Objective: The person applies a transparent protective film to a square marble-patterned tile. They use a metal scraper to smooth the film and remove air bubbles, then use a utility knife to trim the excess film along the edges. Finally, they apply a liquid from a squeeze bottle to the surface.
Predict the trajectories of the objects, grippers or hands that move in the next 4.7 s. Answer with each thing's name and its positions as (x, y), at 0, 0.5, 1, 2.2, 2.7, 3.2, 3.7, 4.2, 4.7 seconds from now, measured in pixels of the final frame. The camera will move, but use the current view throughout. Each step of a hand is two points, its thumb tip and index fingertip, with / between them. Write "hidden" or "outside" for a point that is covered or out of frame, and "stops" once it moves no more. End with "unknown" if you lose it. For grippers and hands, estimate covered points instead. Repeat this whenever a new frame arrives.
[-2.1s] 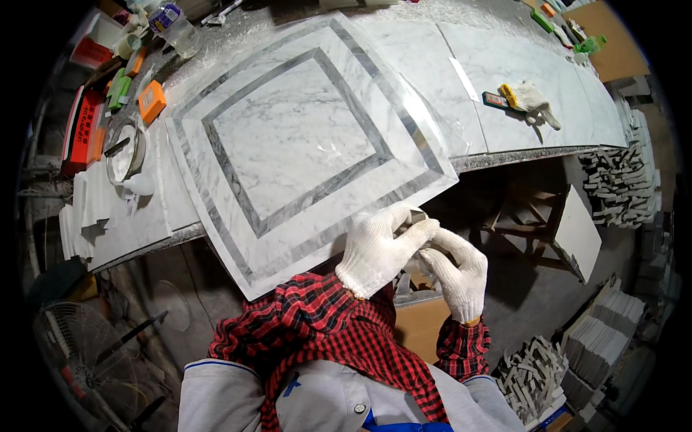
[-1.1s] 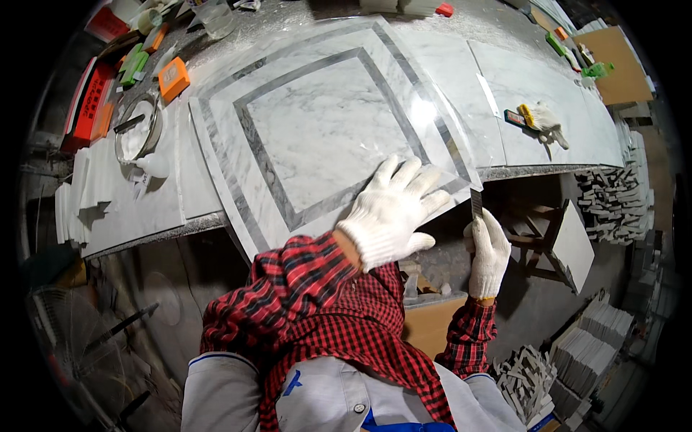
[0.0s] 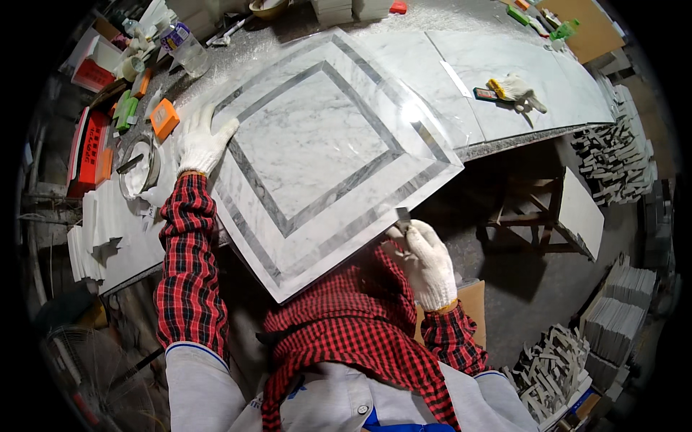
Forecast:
square marble tile with gray borders and clear film: (310, 145) (313, 146) (324, 162) (356, 165) (357, 189) (336, 200) (336, 204) (333, 201) (330, 207)
thin metal scraper blade: (403, 219) (394, 209) (424, 191) (455, 161) (454, 169) (426, 170) (425, 172) (431, 145) (425, 135)
left hand: (234, 125)/(212, 105) (229, 126)/(206, 112) (229, 172)/(204, 158) (237, 225)/(251, 217) (270, 286)/(285, 275) (256, 293)/(277, 287) (246, 252)/(259, 246) stops
right hand: (412, 228)/(402, 221) (405, 219)/(394, 217) (430, 202)/(420, 201) (460, 177)/(458, 174) (458, 182)/(456, 180) (438, 179)/(436, 178) (438, 180)/(436, 180) (439, 158)/(445, 155) (423, 147)/(432, 136)

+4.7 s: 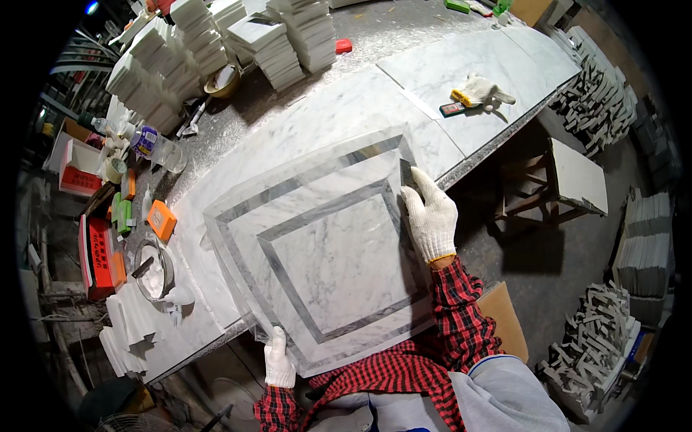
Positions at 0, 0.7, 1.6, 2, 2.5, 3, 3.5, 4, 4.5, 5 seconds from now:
thin metal scraper blade: (407, 173) (402, 174) (397, 182) (407, 175) (395, 171) (395, 170) (398, 169) (404, 171) (422, 165) (408, 166)
left hand: (276, 328)/(282, 317) (276, 330)/(282, 320) (274, 329)/(281, 319) (273, 329)/(284, 322) (273, 327)/(283, 320) (274, 326)/(285, 320) (281, 336)/(283, 337) (298, 249)/(283, 221) (348, 169)/(335, 138) (348, 169)/(335, 140)
right hand: (407, 187)/(414, 171) (397, 190)/(408, 170) (396, 201)/(404, 179) (408, 191)/(415, 171) (388, 186)/(402, 168) (388, 184)/(403, 164) (394, 182)/(404, 161) (397, 182)/(408, 160) (420, 177)/(423, 161) (409, 174)/(414, 156)

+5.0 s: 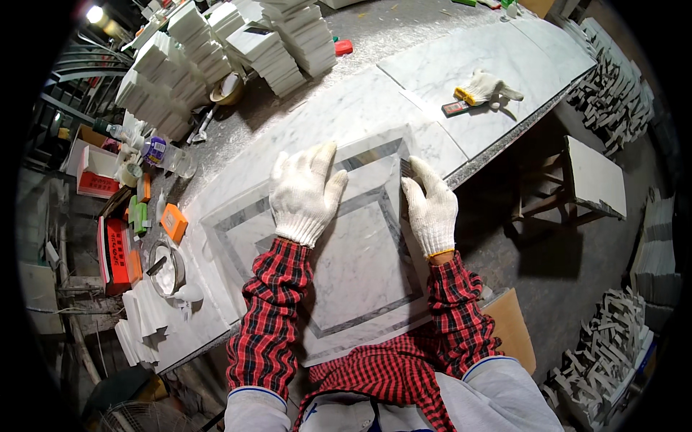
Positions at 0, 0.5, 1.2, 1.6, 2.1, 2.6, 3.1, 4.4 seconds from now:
thin metal scraper blade: (407, 170) (404, 169) (398, 170) (395, 170) (418, 177) (429, 187) (418, 196) (398, 167)
left hand: (344, 174)/(331, 146) (343, 175)/(331, 145) (343, 174)/(330, 144) (343, 172)/(330, 144) (384, 202)/(387, 167) (393, 193)/(387, 158) (394, 186)/(375, 137) (373, 153)/(375, 130)
right hand: (407, 178)/(414, 159) (403, 179)/(410, 159) (395, 179)/(405, 160) (393, 179)/(403, 160) (417, 188)/(426, 168) (427, 199)/(439, 177) (413, 201)/(417, 185) (408, 176)/(409, 163)

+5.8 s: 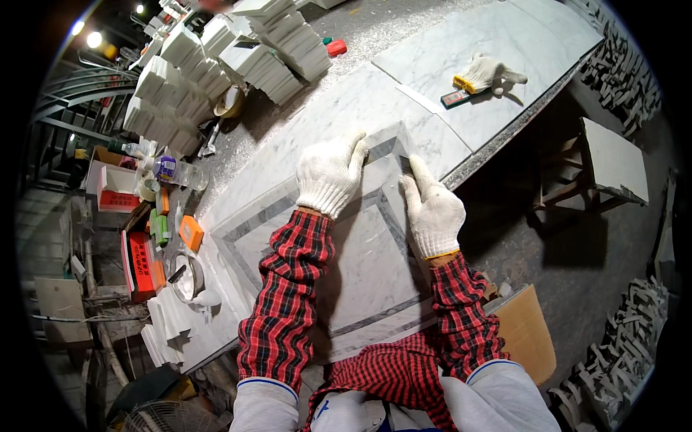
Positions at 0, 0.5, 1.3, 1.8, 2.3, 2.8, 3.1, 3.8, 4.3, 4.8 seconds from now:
thin metal scraper blade: (407, 166) (398, 164) (400, 168) (400, 170) (402, 166) (398, 170) (405, 165) (392, 162) (415, 166) (397, 144)
left hand: (366, 145)/(362, 137) (367, 144)/(363, 136) (367, 145)/(363, 136) (366, 145)/(361, 137) (367, 145)/(363, 136) (365, 145)/(361, 137) (366, 145)/(361, 137) (364, 144)/(359, 135) (392, 161)/(366, 138) (361, 148)/(358, 128)
right hand: (403, 178)/(413, 156) (395, 178)/(407, 156) (398, 183)/(408, 158) (403, 185)/(408, 161) (399, 181)/(409, 158) (401, 185)/(407, 161) (404, 180)/(413, 157) (384, 177)/(404, 154) (416, 182)/(421, 156) (415, 145)/(396, 136)

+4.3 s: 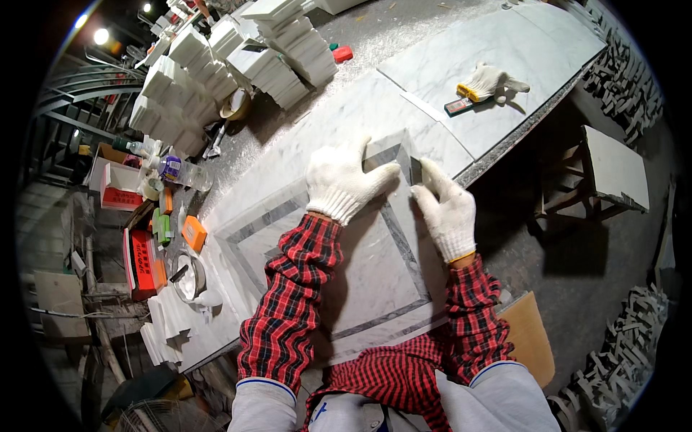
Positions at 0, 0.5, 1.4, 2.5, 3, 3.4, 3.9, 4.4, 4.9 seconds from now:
thin metal scraper blade: (416, 172) (399, 150) (390, 141) (395, 151) (410, 147) (404, 151) (412, 152) (443, 156) (445, 206)
left hand: (394, 167)/(369, 143) (363, 153)/(361, 133) (379, 177)/(376, 147) (367, 152)/(365, 133) (380, 155)/(369, 136) (369, 154)/(368, 131) (369, 154)/(367, 133) (408, 146)/(387, 142) (286, 198)/(283, 184)
right hand: (417, 187)/(423, 162) (416, 151)/(399, 142) (404, 140)/(396, 130) (417, 149)/(392, 142) (427, 148)/(409, 136) (428, 151)/(406, 144) (432, 155)/(411, 146) (458, 161)/(453, 145) (455, 219)/(452, 205)

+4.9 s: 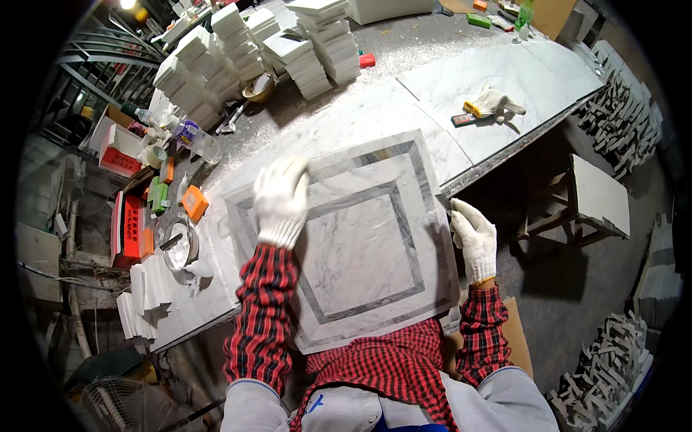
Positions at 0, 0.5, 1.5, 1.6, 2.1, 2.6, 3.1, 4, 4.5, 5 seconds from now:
square marble tile with gray borders and clear film: (351, 249) (352, 252) (309, 269) (307, 270) (307, 268) (303, 270) (341, 256) (355, 254) stops
thin metal scraper blade: (446, 203) (423, 175) (199, 235) (198, 238) (196, 244) (186, 247) (220, 206) (424, 152) stops
left hand: (304, 175)/(303, 162) (287, 269)/(272, 247) (296, 264)/(286, 247) (297, 266)/(284, 249) (292, 264)/(280, 249) (292, 269)/(276, 250) (284, 251)/(272, 236) (330, 180)/(315, 154) stops
right hand: (454, 214)/(451, 204) (433, 186)/(433, 172) (200, 228)/(200, 225) (198, 232)/(199, 228) (194, 237)/(197, 235) (187, 241)/(188, 240) (232, 198)/(231, 195) (441, 150)/(435, 147) stops

